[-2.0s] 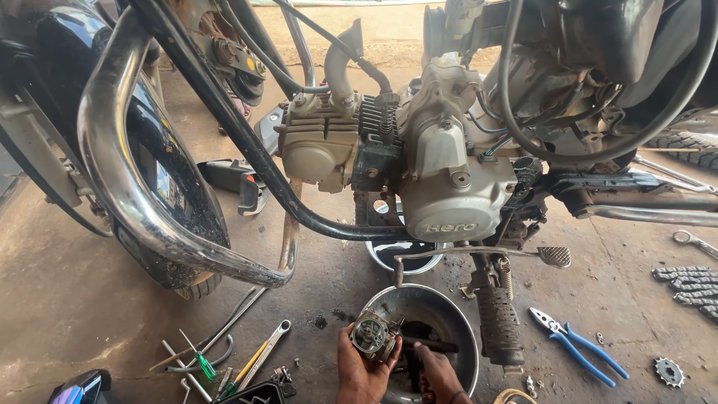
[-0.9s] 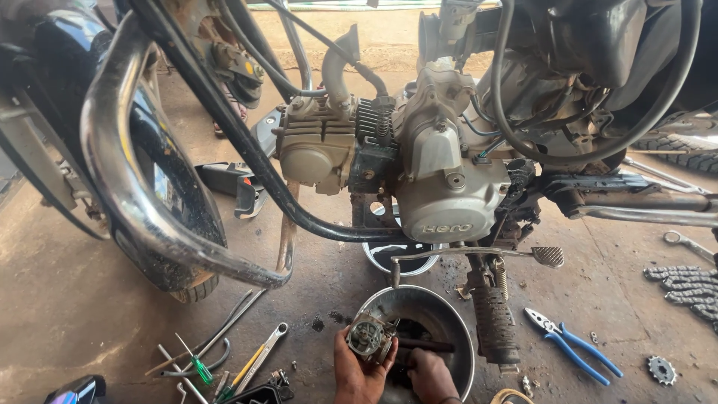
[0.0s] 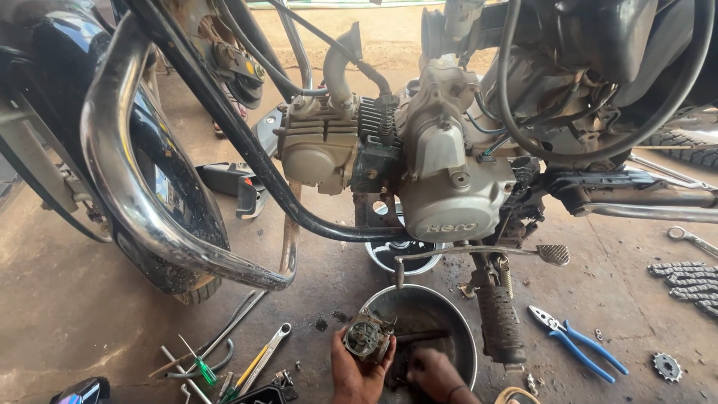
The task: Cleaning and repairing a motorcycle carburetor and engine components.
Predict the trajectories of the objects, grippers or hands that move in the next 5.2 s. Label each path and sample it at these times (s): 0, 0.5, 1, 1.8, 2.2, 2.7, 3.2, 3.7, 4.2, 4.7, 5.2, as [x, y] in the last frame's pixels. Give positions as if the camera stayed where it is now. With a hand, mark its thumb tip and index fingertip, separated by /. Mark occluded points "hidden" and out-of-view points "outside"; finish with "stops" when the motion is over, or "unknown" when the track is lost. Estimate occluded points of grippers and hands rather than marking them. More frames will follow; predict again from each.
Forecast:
metal carburetor body: [366, 337] [366, 338] [365, 337] [364, 338] [362, 338] [363, 342] [363, 339] [363, 350] [360, 347] [362, 355] [357, 346]
small metal carburetor parts: hidden hidden [410, 365] hidden hidden hidden [399, 341] [427, 335] [418, 333] [424, 332] hidden
left hand: [343, 331]/[368, 321] [343, 330]/[368, 321] [343, 328]/[367, 319] [342, 329]/[366, 320] [340, 329]/[364, 320] [341, 331]/[364, 321] [338, 332]/[364, 322] [338, 341]/[366, 332] [338, 340]/[360, 328] [338, 345]/[364, 333] [333, 339]/[358, 328]
right hand: [411, 375]/[415, 366] [407, 384]/[401, 372] [412, 362]/[407, 359] [404, 376]/[409, 374] [395, 369]/[398, 365] [388, 354]/[398, 358] [414, 330]/[403, 330] [431, 320]/[423, 323] [421, 318]/[411, 314] [424, 333]/[415, 330] [417, 336]/[407, 333]

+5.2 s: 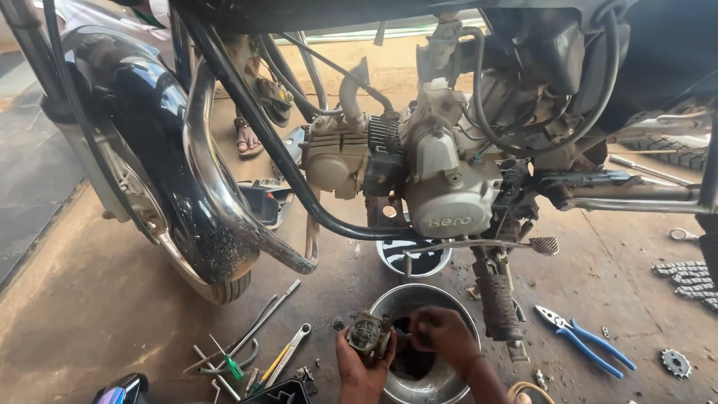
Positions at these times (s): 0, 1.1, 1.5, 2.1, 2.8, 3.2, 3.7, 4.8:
metal carburetor body: [368, 334] [368, 336] [364, 334] [363, 335] [380, 317] [388, 312] [384, 315] [403, 343]
dark-handled cleaning brush: [418, 323] [418, 323] [418, 323] [418, 323] [418, 323] [418, 323] [418, 323] [433, 309]
left hand: [346, 328]/[368, 319] [344, 329]/[364, 319] [342, 327]/[364, 318] [341, 328]/[362, 319] [356, 312]/[374, 302] [364, 306]/[385, 295] [360, 309]/[379, 297] [398, 332]/[394, 331]
right hand: [421, 325]/[412, 322] [421, 348]/[420, 344] [423, 338]/[412, 338] [418, 351]/[410, 360] [372, 338]/[366, 333] outside/[321, 402] [341, 391]/[335, 383] [431, 325]/[440, 320]

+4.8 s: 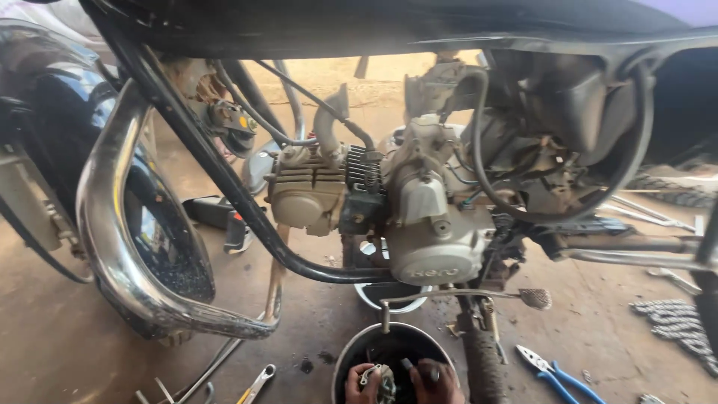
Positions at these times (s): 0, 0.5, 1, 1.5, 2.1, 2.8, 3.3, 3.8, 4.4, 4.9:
metal carburetor body: [381, 382] [393, 387] [388, 381] [391, 380] [391, 379] [380, 367] [382, 365] [385, 361] [381, 357] [383, 372]
dark-handled cleaning brush: [422, 371] outside outside outside [367, 399] [366, 389] [375, 390] [375, 393] [355, 382] [384, 392]
left hand: [375, 369]/[372, 367] [407, 402]/[376, 353] [387, 401]/[362, 357] [391, 402]/[375, 358] [382, 384]/[376, 354] [384, 384]/[374, 352] [388, 386]/[380, 360] [382, 374]/[374, 347] [378, 371]/[378, 356] [378, 376]/[368, 352]
right hand: [414, 369]/[425, 363] outside/[427, 392] outside/[413, 394] outside outside/[384, 396] [384, 403]/[374, 382] [393, 399]/[378, 375] [390, 402]/[393, 396] [384, 403]/[375, 377] [387, 378]/[385, 377]

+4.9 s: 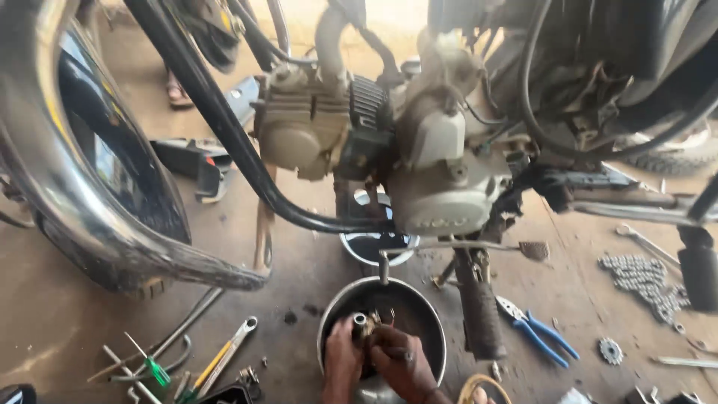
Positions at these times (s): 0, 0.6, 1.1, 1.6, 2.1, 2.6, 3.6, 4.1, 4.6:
dark-handled cleaning brush: [390, 349] [427, 329] [417, 344] [389, 379] [410, 356] [432, 349] [403, 336] [402, 331] [396, 344]
left hand: [360, 331]/[351, 308] [376, 337]/[345, 310] [374, 318]/[362, 316] [373, 320]/[358, 317] [374, 324]/[353, 327] [386, 311]/[349, 323] [370, 307]/[346, 316] [371, 308]/[345, 324] [371, 313]/[352, 330]
right hand: [374, 333]/[371, 332] [408, 327]/[409, 329] [393, 340]/[395, 335] [381, 370]/[382, 359] [389, 358]/[393, 352] [408, 344]/[408, 344] [386, 338]/[390, 339] [386, 333]/[390, 333] [390, 347]/[395, 350]

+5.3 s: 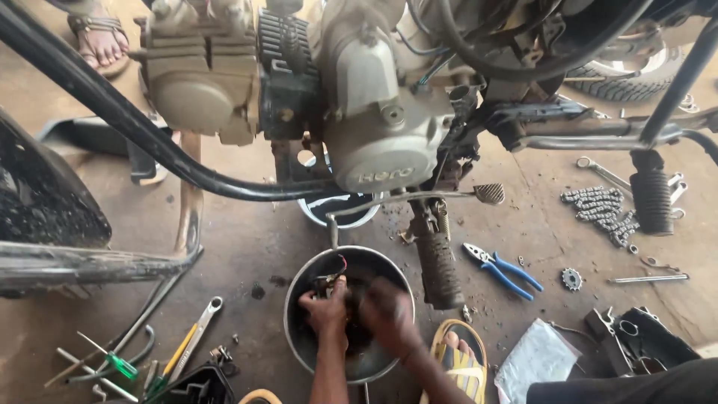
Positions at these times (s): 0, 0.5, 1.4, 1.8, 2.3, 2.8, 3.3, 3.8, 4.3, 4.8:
metal carburetor body: [332, 291] [331, 299] [337, 309] [337, 308] [336, 310] [336, 309] [333, 305] [334, 301] stops
dark-handled cleaning brush: [372, 301] [368, 329] [380, 315] [361, 339] [366, 330] [374, 303] [355, 321] [364, 299] [362, 298] [367, 306]
left hand: [345, 280]/[316, 293] [341, 286]/[312, 303] [333, 297]/[341, 311] [332, 297]/[339, 311] [329, 300]/[333, 306] [329, 302]/[330, 307] [324, 295]/[331, 296] [326, 294]/[330, 300] [326, 287]/[329, 286] [327, 290]/[333, 297]
right hand: [367, 308]/[370, 308] [363, 325]/[367, 322] [373, 317]/[380, 306] [362, 344]/[358, 329] [355, 324]/[359, 326] [351, 311]/[352, 313] [345, 332]/[347, 326] [347, 301]/[352, 305] [344, 301]/[355, 302] [347, 313]/[355, 313]

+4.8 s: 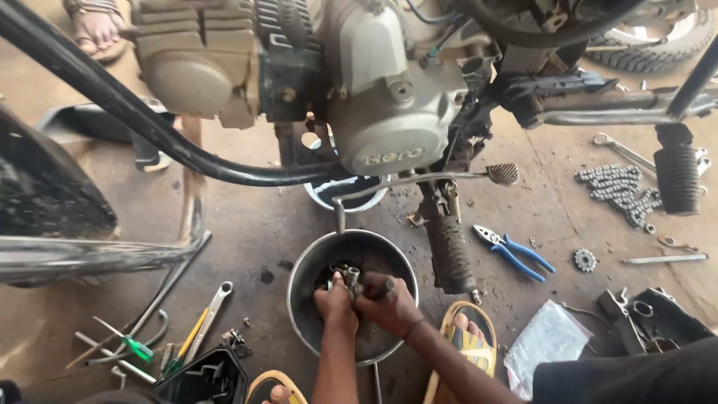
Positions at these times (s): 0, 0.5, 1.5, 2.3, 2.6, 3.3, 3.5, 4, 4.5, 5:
metal carburetor body: [347, 282] [345, 284] [344, 277] [352, 295] [344, 294] [338, 295] [339, 301] [333, 299] [341, 294] [343, 297]
dark-handled cleaning brush: [377, 291] [365, 315] [376, 295] [391, 295] [401, 304] [373, 295] [374, 286] [373, 274] [374, 308] [375, 315]
left hand: [336, 275]/[343, 281] [333, 280]/[323, 284] [332, 271]/[335, 282] [332, 282]/[344, 287] [326, 289]/[337, 295] [325, 290]/[331, 288] [325, 296]/[310, 300] [323, 297]/[310, 292] [328, 292]/[318, 286] [333, 291]/[327, 282]
right hand: [357, 298]/[365, 297] [361, 320]/[363, 310] [368, 319]/[372, 317] [383, 290]/[385, 289] [385, 294]/[385, 298] [367, 292]/[369, 280] [365, 290]/[364, 276] [364, 290]/[364, 281] [363, 311]/[368, 311] [358, 317]/[365, 319]

